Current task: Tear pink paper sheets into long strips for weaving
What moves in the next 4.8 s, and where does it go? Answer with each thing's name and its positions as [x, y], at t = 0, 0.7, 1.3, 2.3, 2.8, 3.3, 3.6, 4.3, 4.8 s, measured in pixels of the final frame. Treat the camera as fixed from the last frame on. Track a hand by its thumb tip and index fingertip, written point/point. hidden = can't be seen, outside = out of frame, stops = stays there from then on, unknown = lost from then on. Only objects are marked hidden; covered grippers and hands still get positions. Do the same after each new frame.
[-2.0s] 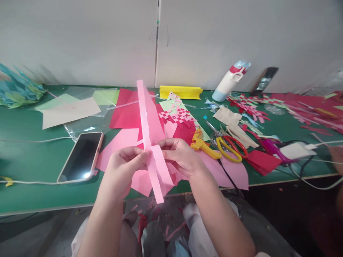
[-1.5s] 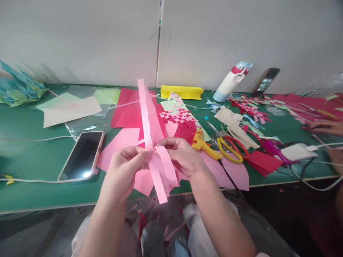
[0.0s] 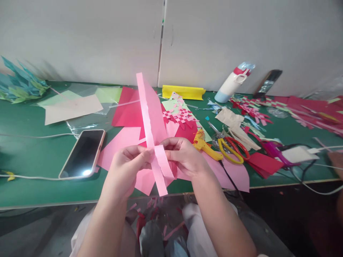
pink paper sheet with folded edge: [153, 128] [155, 127] [151, 126] [150, 125] [150, 126] [148, 124] [148, 124] [153, 122] [147, 119]
long pink paper strip: [163, 160] [171, 157] [170, 155] [169, 154] [171, 155] [172, 159] [164, 160] [169, 157] [170, 159]

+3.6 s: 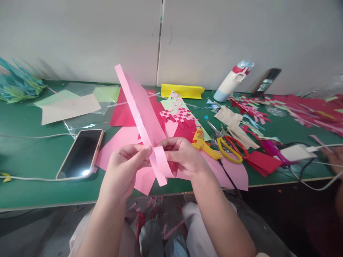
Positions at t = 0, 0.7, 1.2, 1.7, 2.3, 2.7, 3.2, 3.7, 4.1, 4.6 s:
pink paper sheet with folded edge: [146, 123] [150, 121] [145, 118] [143, 116] [144, 116] [153, 121] [162, 130] [163, 137] [162, 139] [164, 136]
long pink paper strip: [162, 160] [168, 157] [168, 159] [172, 157] [172, 162] [181, 151] [168, 154] [164, 145] [165, 145] [180, 142]
left hand: [152, 146]/[152, 154] [156, 152]/[153, 156] [153, 150]/[153, 155] [154, 149]/[154, 154] [154, 149]/[154, 154] [153, 146]/[152, 151] [151, 149]/[148, 156] [149, 152]/[146, 158] [149, 154]/[145, 158] [152, 155]/[150, 157]
right hand: [157, 155]/[158, 149] [159, 151]/[158, 148] [157, 154]/[158, 148] [158, 151]/[158, 148] [158, 154]/[159, 150] [166, 145]/[166, 142] [172, 138]/[170, 139] [183, 137]/[180, 138] [182, 139]/[178, 140] [149, 162]/[147, 161]

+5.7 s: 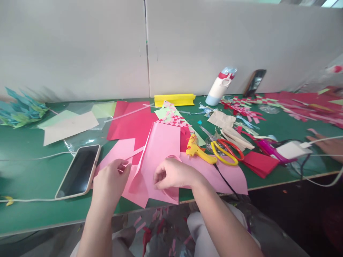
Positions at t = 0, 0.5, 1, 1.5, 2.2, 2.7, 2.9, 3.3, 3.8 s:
long pink paper strip: [170, 158] [166, 163] [171, 157] [168, 161] [173, 159] [178, 158] [177, 158] [160, 161] [146, 163]
left hand: [132, 165]/[130, 166] [149, 167]/[149, 169] [163, 166]/[162, 170] [153, 168]/[149, 176] [149, 169]/[144, 177] [152, 173]/[150, 180] [150, 176]/[148, 182] [151, 168]/[152, 168] [147, 161]/[153, 161]
right hand: [157, 188]/[156, 188] [171, 203]/[174, 202] [178, 159]/[181, 159] [188, 152]/[186, 154] [200, 143]/[196, 147] [210, 140]/[205, 133] [211, 139]/[209, 132] [181, 146]/[180, 136] [150, 171]/[146, 164]

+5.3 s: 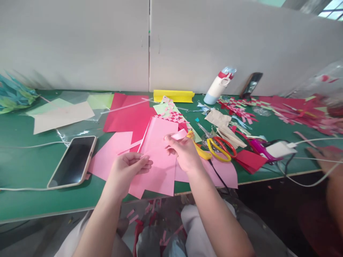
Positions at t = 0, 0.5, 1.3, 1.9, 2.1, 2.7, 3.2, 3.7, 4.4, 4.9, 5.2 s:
long pink paper strip: [158, 148] [158, 148] [158, 148] [159, 147] [157, 148] [159, 147] [159, 147] [166, 145] [181, 144] [181, 142] [194, 131]
left hand: [152, 156]/[148, 159] [151, 155]/[148, 157] [149, 154]/[148, 157] [146, 155]/[145, 158] [141, 154]/[140, 157] [137, 154]/[136, 158] [135, 156]/[134, 160] [131, 156]/[131, 149] [149, 155]/[149, 151] [157, 153]/[159, 149] [160, 157]/[159, 152]
right hand: [165, 136]/[165, 138] [167, 139]/[168, 136] [165, 140]/[169, 136] [167, 139]/[171, 135] [172, 138]/[174, 134] [177, 137]/[178, 133] [174, 139]/[181, 138] [187, 138]/[186, 134] [200, 135]/[194, 129] [178, 135]/[169, 151] [181, 138]/[180, 146]

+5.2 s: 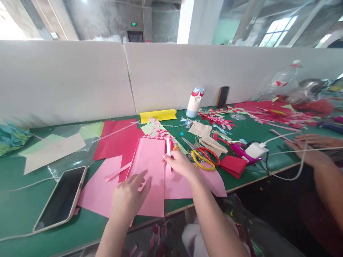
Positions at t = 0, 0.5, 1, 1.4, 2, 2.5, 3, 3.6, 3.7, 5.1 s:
pink paper sheet with folded edge: [148, 173] [148, 173] [154, 182] [130, 177] [88, 166] [126, 152] [143, 166] [144, 200] [141, 207] [143, 237]
long pink paper strip: [169, 150] [168, 159] [167, 156] [161, 152] [149, 156] stops
left hand: [145, 178]/[145, 173] [124, 178]/[125, 182] [129, 189]/[129, 196] [105, 180]/[105, 183] [70, 181]/[63, 177] [124, 180]/[123, 176] [150, 191]/[152, 188] [126, 175]/[127, 172] [119, 172]/[118, 164] [128, 182]/[128, 185]
right hand: [164, 156]/[164, 163] [167, 158]/[167, 150] [166, 162]/[166, 165] [162, 158]/[162, 160] [154, 164]/[156, 163] [152, 156]/[154, 153] [148, 161]/[150, 156] [144, 174]/[147, 172] [141, 183]/[142, 179] [128, 181]/[128, 180]

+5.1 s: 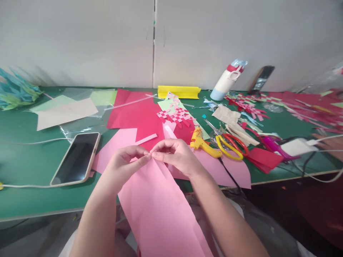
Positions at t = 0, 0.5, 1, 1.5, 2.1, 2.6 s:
left hand: [151, 155]/[150, 158] [150, 155]/[149, 159] [149, 153]/[149, 158] [152, 156]/[150, 163] [151, 157]/[148, 165] [152, 159]/[147, 167]
right hand: [153, 154]/[151, 153] [153, 158]/[152, 152] [153, 156]/[153, 152] [154, 161]/[155, 154] stops

